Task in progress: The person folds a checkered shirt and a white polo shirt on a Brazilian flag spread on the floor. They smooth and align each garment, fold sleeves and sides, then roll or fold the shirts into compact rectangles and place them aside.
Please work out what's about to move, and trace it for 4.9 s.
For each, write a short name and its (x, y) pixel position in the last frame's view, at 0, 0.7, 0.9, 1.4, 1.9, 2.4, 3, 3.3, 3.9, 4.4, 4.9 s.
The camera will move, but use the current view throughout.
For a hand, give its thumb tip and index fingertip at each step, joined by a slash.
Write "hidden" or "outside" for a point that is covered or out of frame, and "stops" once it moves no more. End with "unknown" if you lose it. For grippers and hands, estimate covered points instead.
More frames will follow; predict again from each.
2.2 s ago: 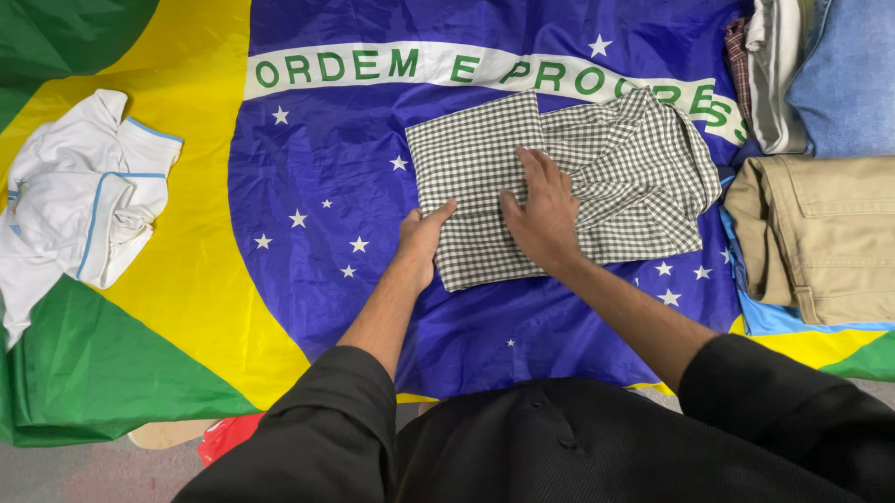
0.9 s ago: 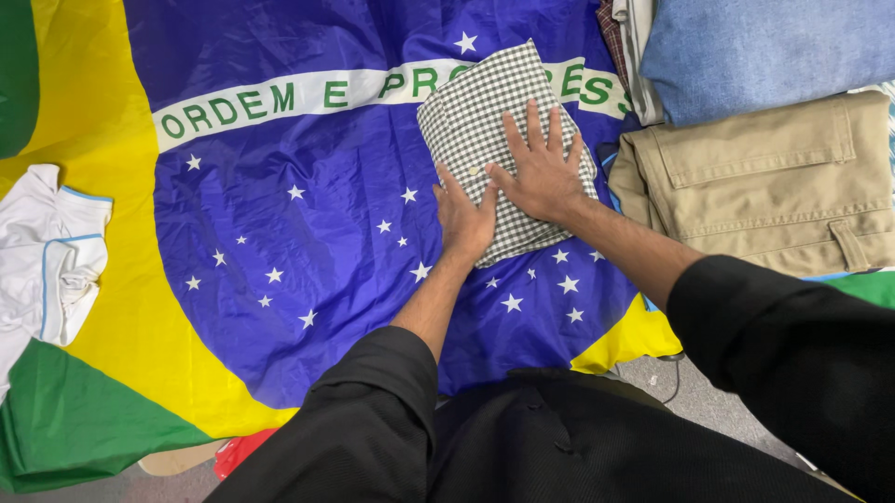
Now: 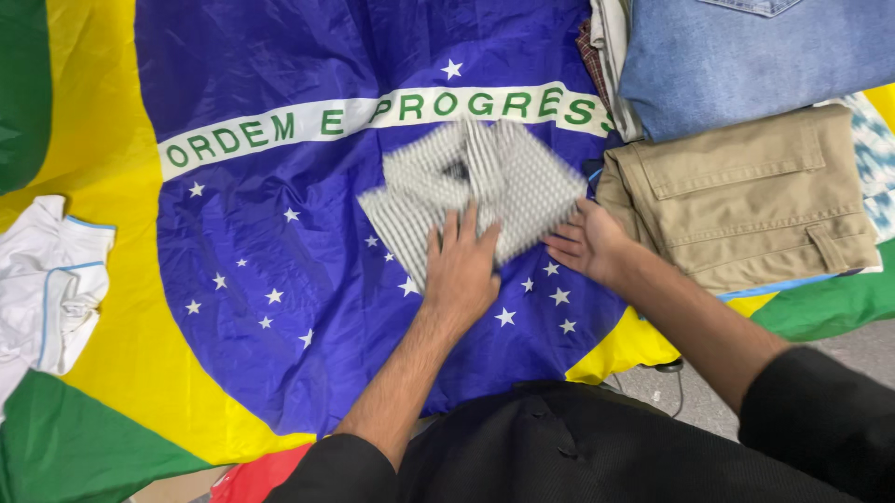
checkered button-up shirt: (473, 193) (476, 230) (476, 228) (469, 229) (468, 230) (466, 229) (467, 229) (464, 226) (532, 165) (738, 173) (774, 184)
left hand: (492, 270)/(495, 213) (455, 278)/(414, 245) (456, 277)/(406, 242) (432, 260)/(419, 268) (442, 253)/(440, 264) (446, 256)/(442, 268) (449, 252)/(448, 267) (446, 244)/(450, 253) (496, 207)/(503, 193) (651, 240)/(622, 212) (638, 225)/(604, 206)
right hand: (574, 194)/(549, 211) (507, 255)/(517, 194) (503, 252)/(516, 196) (504, 250)/(515, 196) (503, 249)/(515, 194) (502, 250)/(515, 195) (502, 249)/(515, 195) (507, 244)/(520, 191) (678, 203)/(578, 191) (839, 197)/(804, 148) (783, 223)/(836, 188)

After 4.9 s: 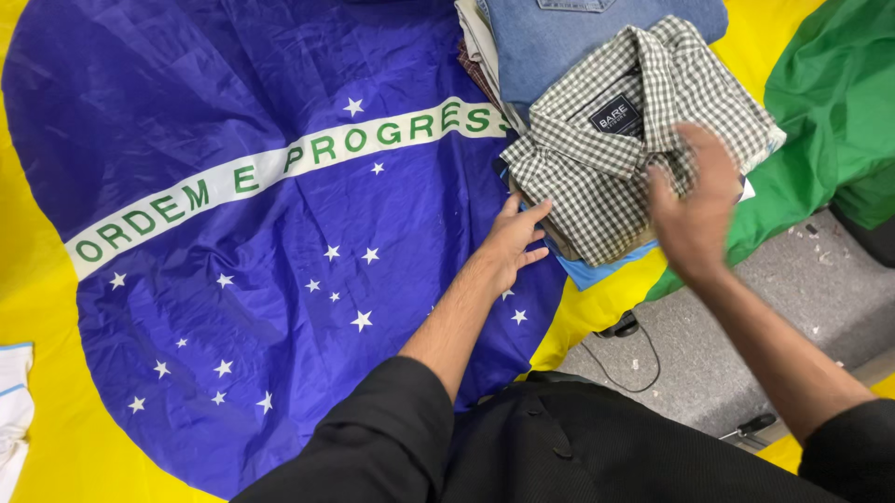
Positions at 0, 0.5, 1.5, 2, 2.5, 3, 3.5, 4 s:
checkered button-up shirt: (640, 142) (642, 140) (586, 175) stops
white polo shirt with blue trim: (13, 416) (13, 416) (13, 416) (13, 416) (13, 416) outside outside outside
left hand: (548, 203)/(519, 196) (543, 132)/(533, 120) (299, 359)/(323, 370) (141, 476)/(156, 456) (47, 470)/(49, 445) (36, 442)/(16, 432) outside outside
right hand: (656, 172)/(683, 135) (556, 177)/(571, 116) (422, 240)/(428, 240) (184, 416)/(226, 422) (178, 499)/(165, 438) (214, 486)/(214, 439) (115, 465)/(113, 429) outside

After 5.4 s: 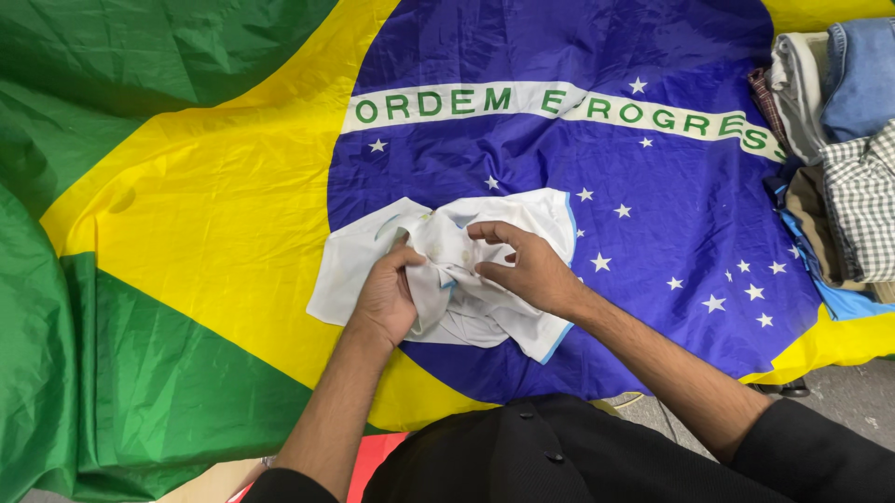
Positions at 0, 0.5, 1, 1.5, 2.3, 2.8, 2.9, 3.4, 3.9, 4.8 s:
white polo shirt with blue trim: (447, 272) (460, 267) (453, 262) (462, 266) (477, 265) (474, 267) (475, 269) (476, 265) stops
left hand: (418, 259)/(424, 228) (442, 223)/(447, 223) (519, 288)/(540, 257) (496, 261)/(487, 225) (478, 260)/(488, 233) (483, 244)/(489, 231) (505, 263)/(505, 230) (522, 260)/(509, 233) (476, 233)/(483, 211) (452, 227)/(439, 215)
right hand: (480, 272)/(474, 235) (504, 254)/(500, 247) (517, 230)/(510, 242) (537, 220)/(522, 239) (507, 281)/(516, 216) (522, 267)/(521, 237) (521, 264)/(518, 233) (530, 252)/(525, 230) (554, 241)/(546, 224) (561, 213)/(548, 205)

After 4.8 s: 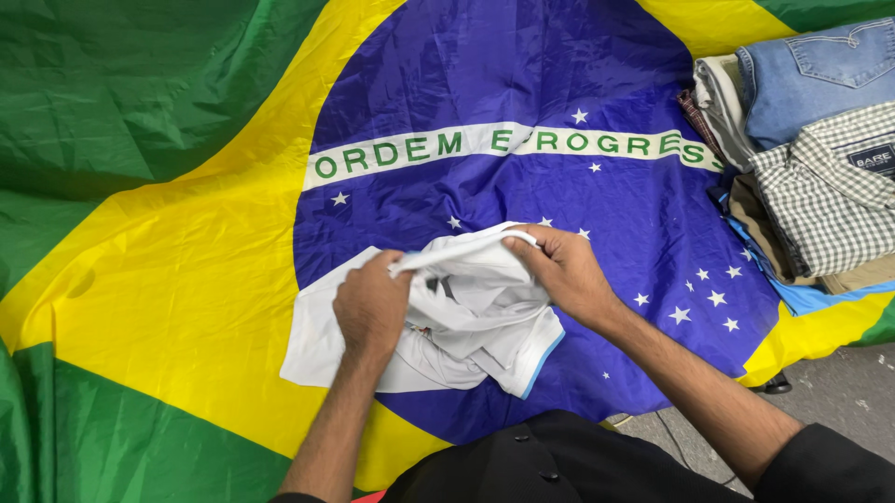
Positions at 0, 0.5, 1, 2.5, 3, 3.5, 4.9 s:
white polo shirt with blue trim: (436, 310) (439, 309) (435, 309) (424, 304) (425, 301) (421, 298) (444, 273)
left hand: (413, 272)/(401, 261) (462, 321)/(447, 311) (432, 228)/(440, 257) (455, 261)/(460, 242) (464, 233)/(463, 217) (436, 248)/(439, 243) (401, 155)/(402, 155)
right hand: (511, 247)/(499, 240) (534, 222)/(519, 236) (500, 237)/(485, 233) (494, 273)/(484, 235) (508, 261)/(496, 244) (503, 258)/(495, 245) (531, 273)/(521, 235)

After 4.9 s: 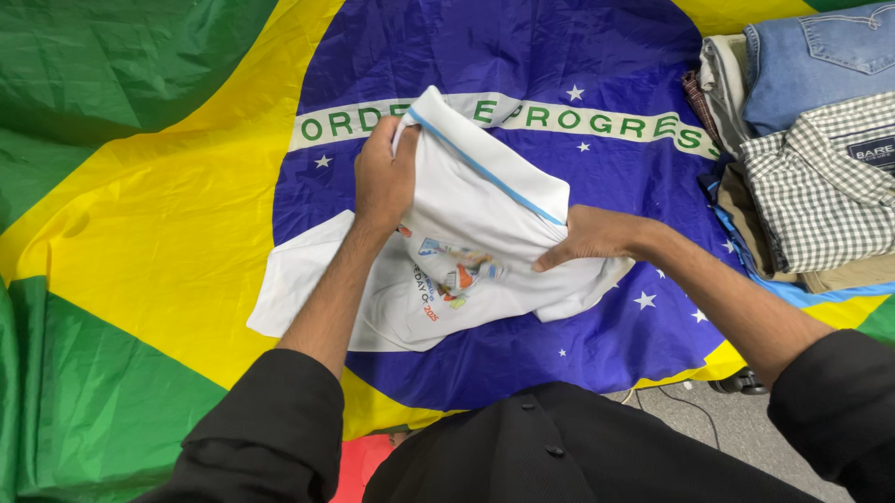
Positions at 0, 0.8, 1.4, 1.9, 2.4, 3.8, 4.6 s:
white polo shirt with blue trim: (447, 251) (471, 219) (574, 162) (490, 188) (400, 246) (434, 238) (424, 229)
left hand: (413, 126)/(414, 127) (401, 123)/(410, 126) (551, 239)/(547, 215) (358, 230)/(371, 231) (296, 351)/(275, 364) (297, 293)/(299, 295) (309, 275)/(320, 275)
right hand: (536, 259)/(531, 220) (592, 213)/(605, 200) unknown

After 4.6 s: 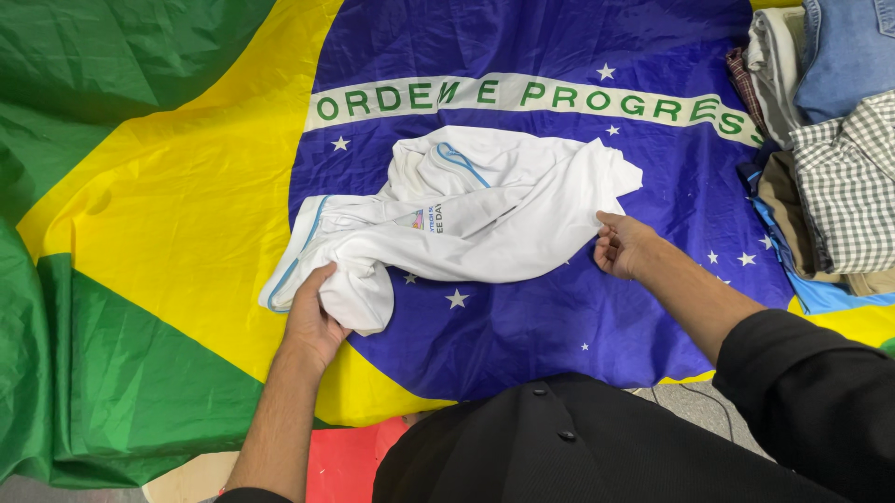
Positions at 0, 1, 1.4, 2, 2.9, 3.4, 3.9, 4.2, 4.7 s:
white polo shirt with blue trim: (450, 219) (470, 248) (472, 248) (475, 255) (480, 156) (497, 210) (507, 222) stops
left hand: (331, 269)/(341, 266) (297, 303)/(280, 308) (280, 301)/(279, 297) (311, 304)/(325, 306) (296, 133)/(324, 118) (344, 256)/(342, 248) (375, 343)/(365, 342) (362, 335)/(363, 335) (354, 328)/(357, 328)
right hand: (598, 216)/(606, 225) (662, 233)/(622, 260) (673, 236)/(658, 245) (662, 246)/(657, 259) (696, 50)/(650, 51) (705, 201)/(695, 204) (689, 258)/(689, 265) (695, 259)/(687, 266) (677, 265)/(674, 269)

